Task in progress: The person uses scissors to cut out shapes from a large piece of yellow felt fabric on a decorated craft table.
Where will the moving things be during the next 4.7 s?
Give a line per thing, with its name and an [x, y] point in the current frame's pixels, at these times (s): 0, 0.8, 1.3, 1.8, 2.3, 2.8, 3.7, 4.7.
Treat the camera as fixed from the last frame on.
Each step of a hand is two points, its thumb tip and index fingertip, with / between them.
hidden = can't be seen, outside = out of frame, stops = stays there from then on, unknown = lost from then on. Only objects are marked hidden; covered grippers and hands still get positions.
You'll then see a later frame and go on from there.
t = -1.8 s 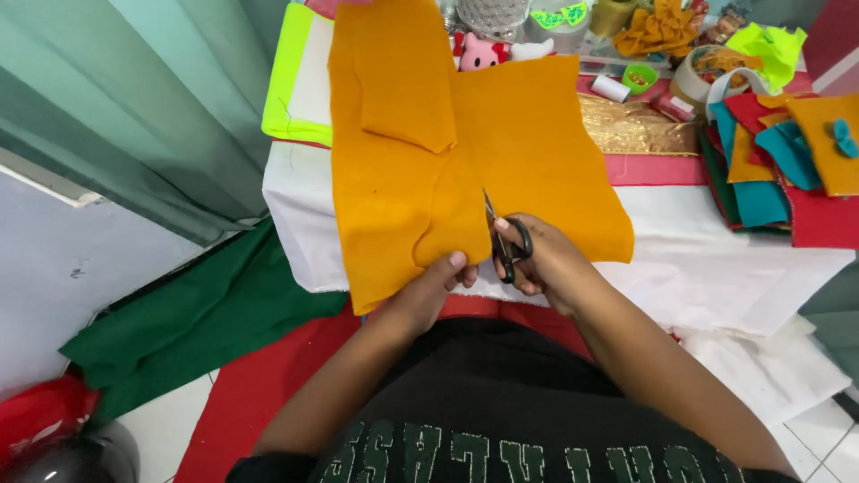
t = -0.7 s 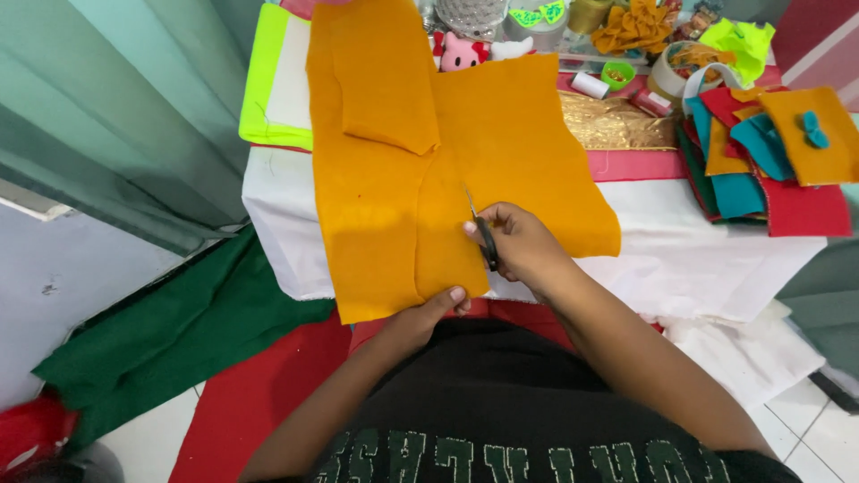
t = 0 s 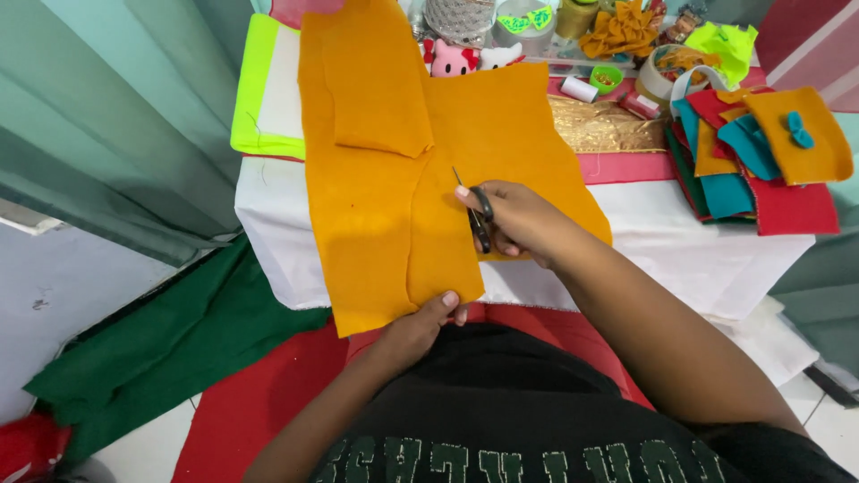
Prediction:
black-handled scissors: [472, 209] [469, 217] [458, 188] [464, 193] [455, 175] [569, 150] [583, 203] [548, 181]
large yellow felt sheet: [384, 168] [384, 168] [381, 168] [382, 169] [378, 170] [367, 159] [364, 109] [374, 125]
left hand: [462, 283]/[458, 303] [449, 294]/[450, 303] [445, 301]/[450, 315] [440, 302]/[448, 316] [435, 310]/[445, 337] [396, 282]/[427, 245] [463, 152]/[477, 109] [454, 115]/[477, 115]
right hand: [454, 188]/[462, 217] [457, 203]/[459, 223] [444, 180]/[449, 197] [448, 184]/[458, 203] [434, 155]/[460, 181] [553, 143]/[570, 126] [562, 219]/[582, 185] [527, 197]/[549, 169]

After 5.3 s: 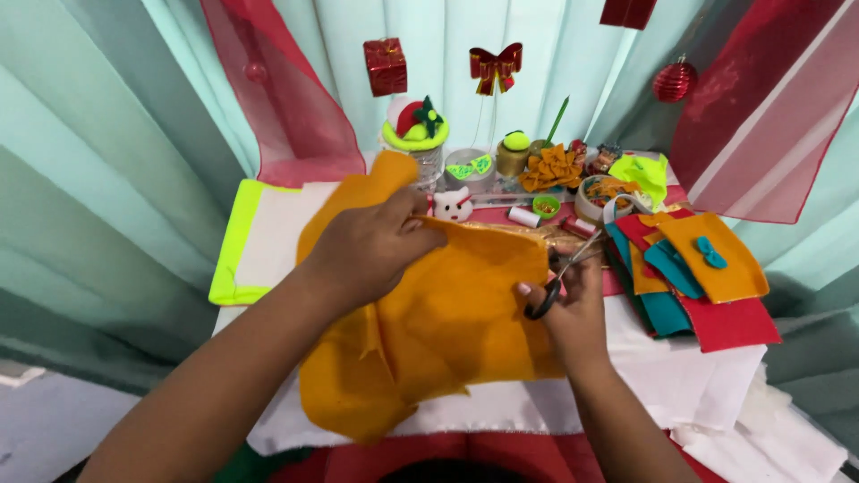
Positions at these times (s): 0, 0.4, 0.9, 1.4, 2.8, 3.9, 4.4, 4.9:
black-handled scissors: [560, 278] [523, 226] [527, 96] [510, 166] [537, 298] [486, 275] [487, 276] [495, 277]
large yellow felt sheet: [383, 315] [385, 371] [416, 317] [407, 285] [416, 298] stops
left hand: [420, 228]/[434, 243] [318, 265]/[367, 258] [429, 208]/[458, 195] [451, 263]/[477, 240] [429, 206]/[448, 199] [430, 210]/[448, 197] [428, 207]/[446, 191] [395, 228]/[438, 205]
right hand: [514, 285]/[553, 253] [475, 253]/[518, 206] [515, 111]/[533, 67] [506, 174]/[508, 140] [532, 324]/[528, 292] [480, 293]/[468, 260] [482, 294]/[472, 263] [492, 294]/[480, 263]

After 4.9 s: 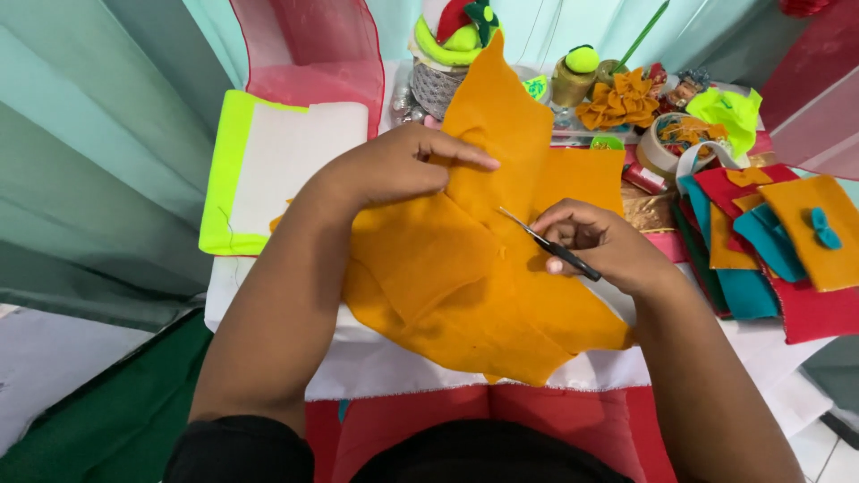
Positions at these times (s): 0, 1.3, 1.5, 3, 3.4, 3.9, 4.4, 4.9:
black-handled scissors: [552, 247] [549, 248] [541, 241] [503, 221] [494, 218] [481, 213] [476, 213] [466, 209]
large yellow felt sheet: [456, 268] [450, 275] [449, 275] [442, 280] stops
left hand: [438, 183]/[497, 155] [422, 160]/[476, 153] [422, 160]/[476, 153] [419, 156]/[471, 145] [420, 155]/[472, 144] [420, 157]/[471, 146] [420, 157]/[471, 148] [424, 157]/[478, 147]
right hand: [546, 267]/[534, 227] [549, 270]/[536, 230] [540, 265]/[525, 225] [504, 248]/[488, 210] [492, 241]/[474, 202] [480, 240]/[467, 203] [473, 241]/[463, 206] [457, 229]/[452, 197]

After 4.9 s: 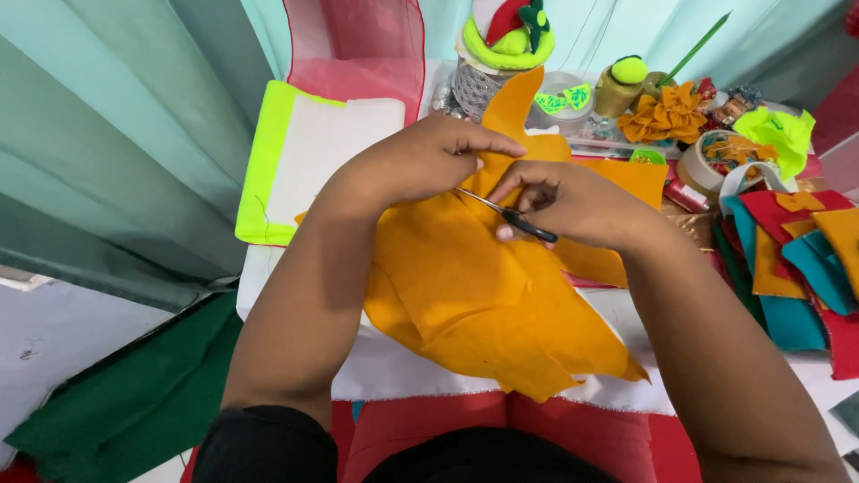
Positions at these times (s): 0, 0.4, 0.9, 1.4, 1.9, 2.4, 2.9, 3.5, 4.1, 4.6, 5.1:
black-handled scissors: [507, 215] [524, 233] [652, 235] hidden hidden hidden hidden hidden hidden hidden hidden
large yellow felt sheet: [470, 288] [467, 295] [485, 303] [462, 288] [459, 287] hidden hidden [305, 214] [302, 191] [334, 164] [330, 162]
squarish yellow felt piece: hidden [588, 187] [628, 227] [629, 252] [640, 247] [630, 249] [625, 250] stops
white and neon green felt stack: [313, 153] [313, 153] [313, 153] [313, 153] [313, 153] [313, 153] [313, 153] [313, 153] [313, 153] [313, 153] [326, 236]
left hand: [471, 159]/[527, 152] [472, 157]/[525, 148] [581, 208]/[619, 174] [395, 236]/[365, 189] [364, 247]/[357, 209] unknown
right hand: [498, 234]/[493, 201] [530, 261]/[521, 222] [676, 252]/[666, 235] [678, 251]/[675, 224] [726, 254]/[731, 236] [726, 247]/[745, 233] [716, 245]/[726, 231] [707, 249]/[722, 233] [708, 246]/[719, 233] [706, 247]/[711, 236] [703, 245]/[707, 234]

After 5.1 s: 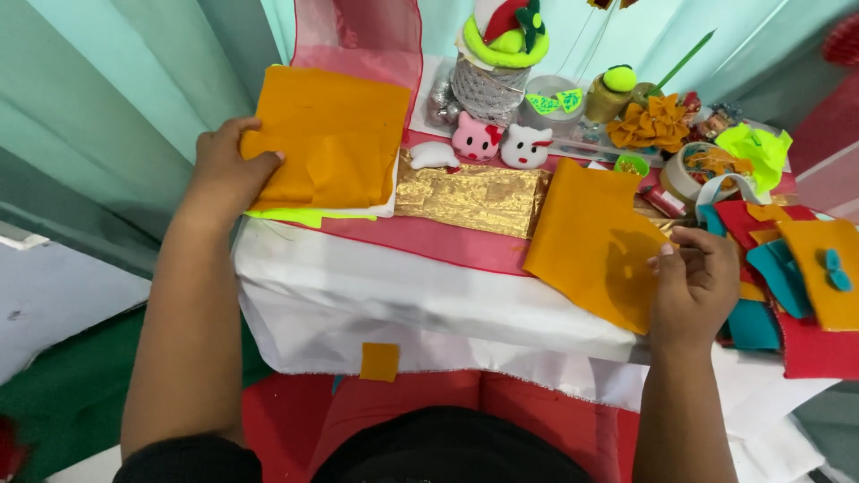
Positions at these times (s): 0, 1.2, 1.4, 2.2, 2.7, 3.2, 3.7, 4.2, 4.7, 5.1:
squarish yellow felt piece: [596, 244] [596, 244] [595, 246] [597, 245] [593, 246] [591, 242] [597, 243] [599, 244] [638, 208] [600, 142]
left hand: [276, 151]/[265, 127] [281, 139]/[263, 85] [281, 146]/[240, 84] [379, 371]/[397, 356] [339, 192]/[365, 158] [364, 154]/[380, 130] [425, 214]/[396, 144] [563, 228]/[567, 178] [577, 185]/[596, 117] [563, 140]/[559, 118]
right hand: [672, 240]/[677, 229] [667, 241]/[673, 231] [668, 243]/[671, 231] [668, 242]/[670, 232] [665, 246]/[667, 237] [651, 243]/[653, 234] [669, 244]/[670, 235] [647, 251]/[661, 233] [731, 229]/[758, 232] [675, 97]/[741, 68]

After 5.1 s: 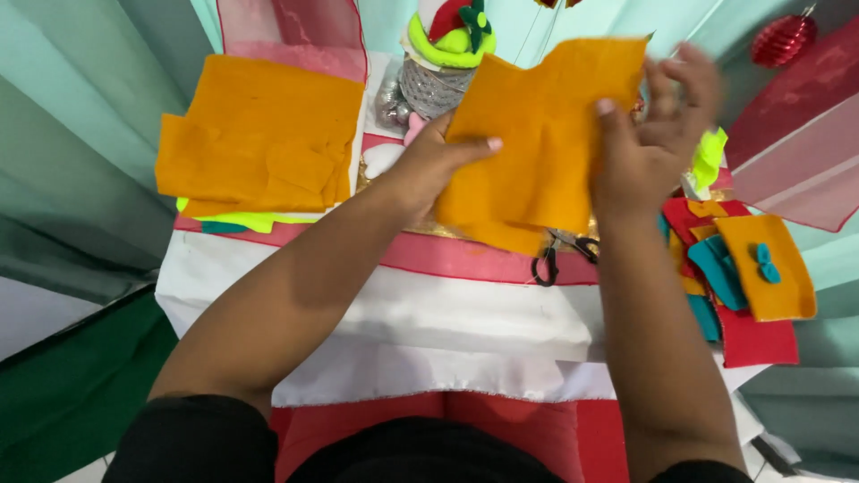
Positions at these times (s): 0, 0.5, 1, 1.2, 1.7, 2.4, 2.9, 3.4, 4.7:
squarish yellow felt piece: [537, 145] [511, 117] [506, 117] [520, 133] [522, 139] [529, 149] [541, 162] [513, 170] [531, 145]
left hand: [500, 144]/[499, 119] [465, 107]/[468, 91] [463, 109]/[461, 82] [467, 107]/[446, 38] [466, 124]/[468, 96] [472, 140]/[480, 115] [480, 174]/[481, 158] [450, 153]/[464, 128] [481, 149]/[481, 130]
right hand: [605, 100]/[664, 73] [566, 125]/[577, 141] [552, 143]/[543, 130] [576, 140]/[582, 148] [572, 143]/[584, 157] [579, 137]/[583, 152] [597, 134]/[600, 157] [588, 143]/[598, 177] [597, 120]/[604, 138]

